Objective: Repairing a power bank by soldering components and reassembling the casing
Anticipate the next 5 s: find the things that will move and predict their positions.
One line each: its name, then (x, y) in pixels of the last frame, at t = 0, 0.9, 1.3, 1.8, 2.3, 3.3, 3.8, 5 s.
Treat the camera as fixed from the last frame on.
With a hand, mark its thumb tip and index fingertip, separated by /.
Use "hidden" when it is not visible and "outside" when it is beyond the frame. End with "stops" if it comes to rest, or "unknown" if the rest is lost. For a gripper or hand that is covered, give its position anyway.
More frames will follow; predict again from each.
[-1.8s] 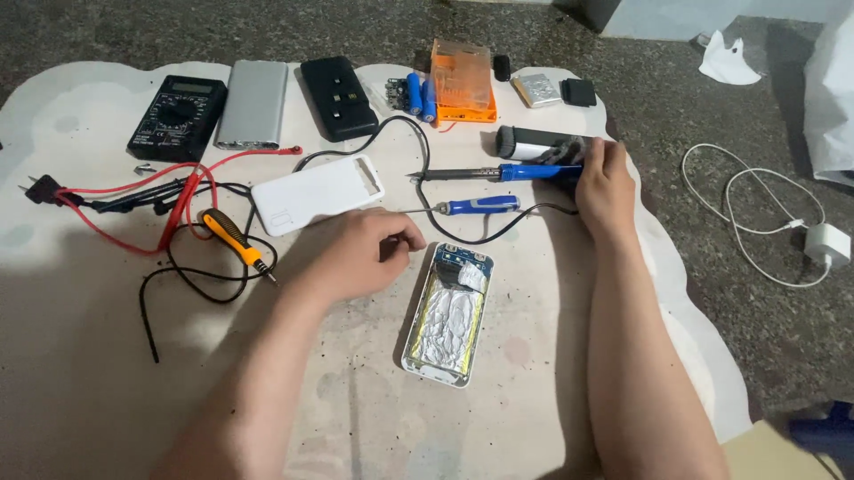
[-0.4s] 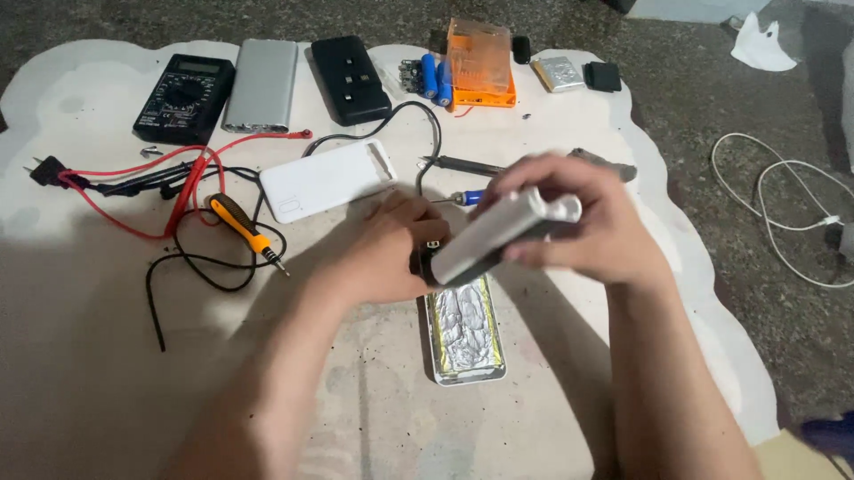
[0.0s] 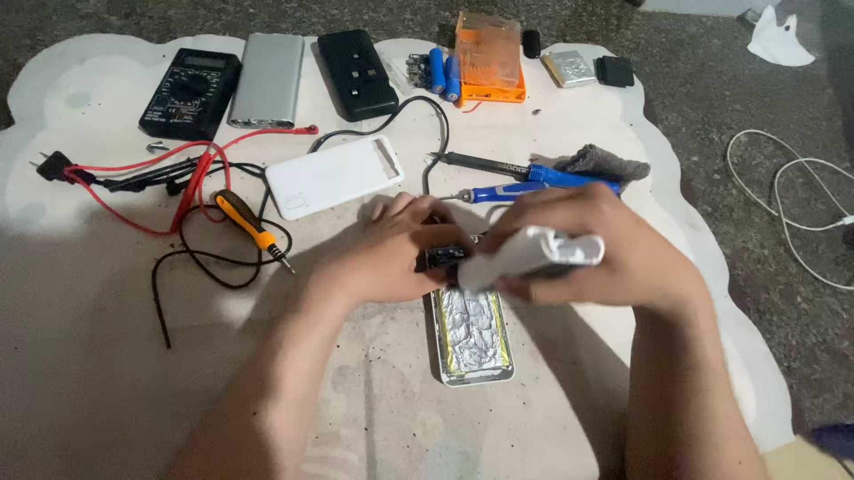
white and black plastic battery holder: (526, 256) (515, 269) (516, 275) (512, 267) (510, 269) (503, 310) (515, 330) (522, 271)
power bank body with foil battery: (470, 317) (470, 315) (471, 316) (470, 316) (470, 317) (471, 339) (458, 315) (473, 323)
left hand: (454, 281)/(471, 262) (454, 268)/(464, 268) (454, 269)/(472, 267) (450, 268)/(460, 266) (451, 263)/(457, 256) (426, 285)/(463, 251) (459, 263)/(470, 274) (458, 286)/(466, 274)
right hand: (507, 300)/(490, 265) (493, 307)/(473, 273) (497, 318)/(474, 297) (489, 301)/(469, 272) (489, 311)/(465, 275) (473, 357)/(441, 317) (504, 379)/(473, 347) (507, 312)/(478, 282)

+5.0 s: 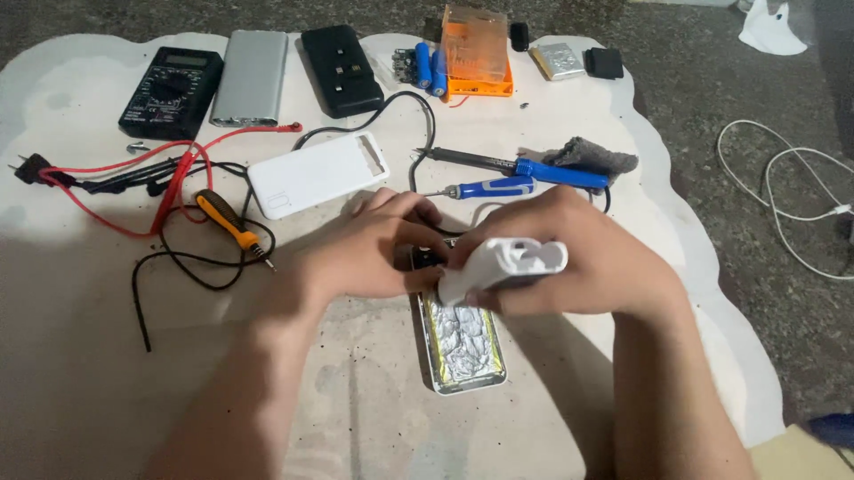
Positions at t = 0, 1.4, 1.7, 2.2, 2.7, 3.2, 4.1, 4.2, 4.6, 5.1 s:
white and black plastic battery holder: (502, 267) (498, 258) (504, 290) (504, 291) (502, 257) (505, 254) (500, 268) (502, 252) (495, 260) (491, 308)
right hand: (487, 309)/(458, 279) (471, 295)/(455, 270) (509, 324)/(467, 306) (505, 325)/(465, 304) (484, 295)/(464, 271) (479, 290)/(464, 263) (481, 309)/(459, 280) (474, 289)/(463, 257) (467, 302)/(452, 272) (489, 353)/(447, 331)

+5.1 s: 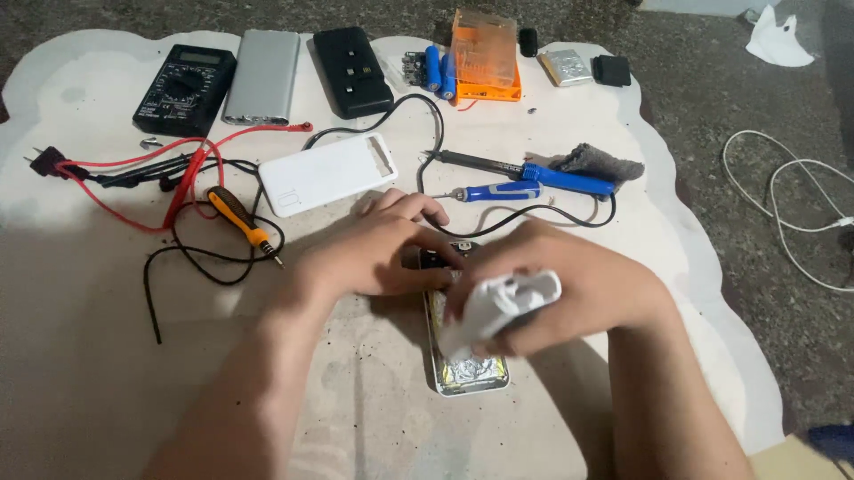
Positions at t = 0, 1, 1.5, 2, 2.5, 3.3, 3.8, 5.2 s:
white and black plastic battery holder: (498, 309) (505, 323) (511, 288) (512, 253) (511, 295) (497, 331) (492, 310) (486, 287)
power bank body with foil battery: (454, 317) (452, 317) (456, 318) (465, 320) (457, 319) (446, 321) (445, 320) (464, 339)
right hand: (495, 354)/(454, 331) (505, 368)/(476, 350) (514, 327)/(478, 314) (488, 284)/(474, 257) (519, 333)/(474, 311) (488, 384)/(459, 356) (486, 356)/(465, 338) (465, 333)/(439, 297)

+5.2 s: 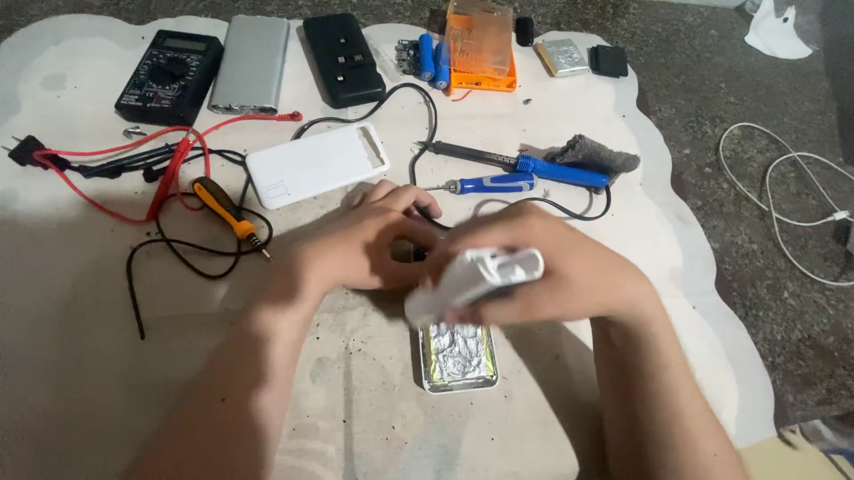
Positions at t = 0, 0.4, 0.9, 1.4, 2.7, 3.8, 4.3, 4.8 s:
white and black plastic battery holder: (475, 281) (498, 307) (636, 100) (593, 140) stops
power bank body with foil battery: (455, 333) (443, 313) (453, 315) (453, 315) (444, 366) (445, 296) (445, 297) (437, 293)
white power bank cover: (316, 167) (316, 167) (316, 167) (315, 162) (372, 163) (437, 260) (429, 266) (422, 264)
left hand: (441, 272)/(438, 271) (438, 274)/(451, 267) (438, 243)/(438, 228) (345, 202)/(324, 147) (389, 198)/(366, 148) (431, 294)/(442, 234) (432, 300)/(439, 241) (421, 298)/(429, 249)
right hand: (455, 328)/(428, 291) (493, 354)/(457, 319) (616, 100)/(661, 71) (454, 242)/(448, 225) (469, 346)/(463, 289) (489, 185)/(479, 191) (480, 211)/(472, 211) (477, 273)/(466, 233)

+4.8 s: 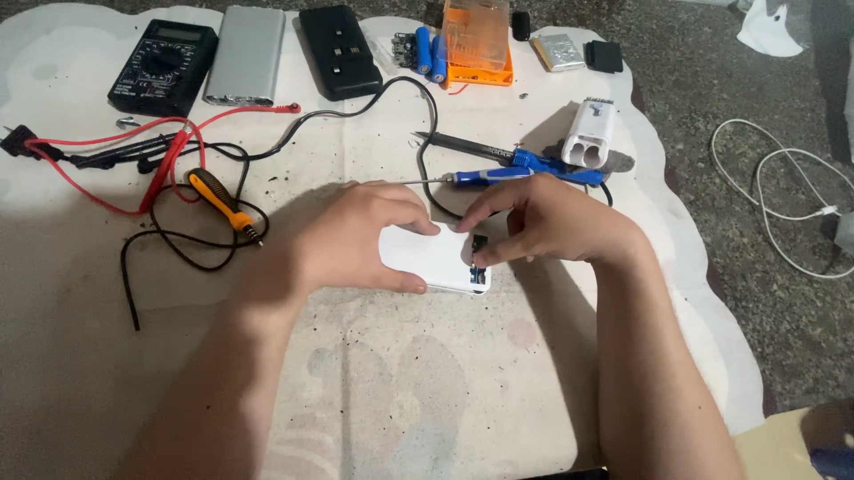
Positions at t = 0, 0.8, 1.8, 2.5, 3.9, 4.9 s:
power bank body with foil battery: (434, 285) (420, 281) (409, 278) (413, 245) (415, 287) (410, 229)
white power bank cover: (420, 255) (415, 253) (406, 254) (409, 241) (414, 285) (403, 224)
left hand: (418, 290)/(426, 242) (409, 277)/(416, 234) (392, 281)/(386, 226) (406, 275)/(402, 229) (412, 273)/(403, 267) (408, 179)/(388, 203)
right hand: (474, 265)/(462, 225) (451, 295)/(448, 230) (445, 287)/(432, 220) (430, 229)/(429, 225) (411, 271)/(422, 269) (433, 196)/(440, 218)

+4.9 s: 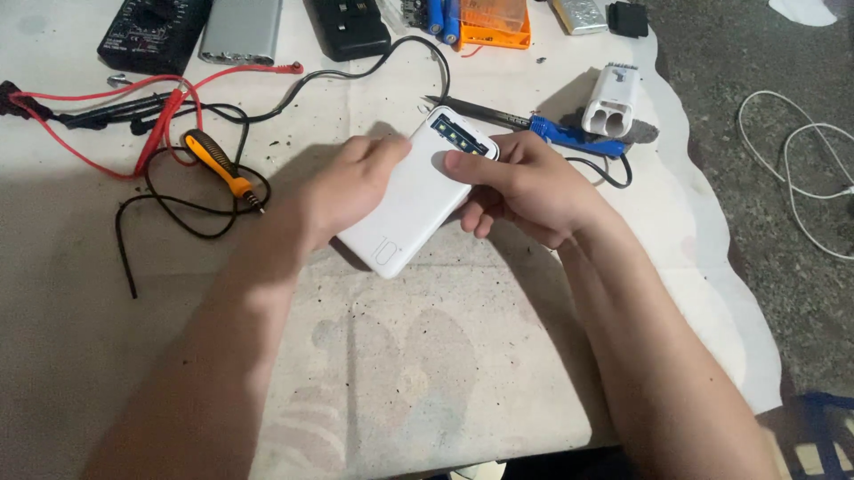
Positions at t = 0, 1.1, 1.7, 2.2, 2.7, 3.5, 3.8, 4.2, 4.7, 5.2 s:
power bank body with foil battery: (419, 200) (424, 194) (420, 189) (420, 185) (422, 168) (418, 191) (417, 206) (415, 203) stops
white power bank cover: (414, 192) (415, 186) (412, 183) (415, 177) (411, 161) (407, 183) (407, 198) (405, 194) stops
left hand: (419, 145)/(396, 173) (426, 113)/(411, 188) (426, 110)/(413, 185) (407, 103)/(410, 171) (390, 88)/(402, 150) (400, 91)/(401, 144) (403, 105)/(396, 155) (397, 100)/(394, 147) stops
right hand: (444, 165)/(451, 189) (385, 199)/(437, 244) (397, 211)/(436, 242) (392, 200)/(429, 245) (383, 202)/(420, 253) (364, 207)/(388, 271) (410, 173)/(430, 235) (406, 173)/(425, 231) (388, 221)/(407, 253) (388, 218)/(413, 253)

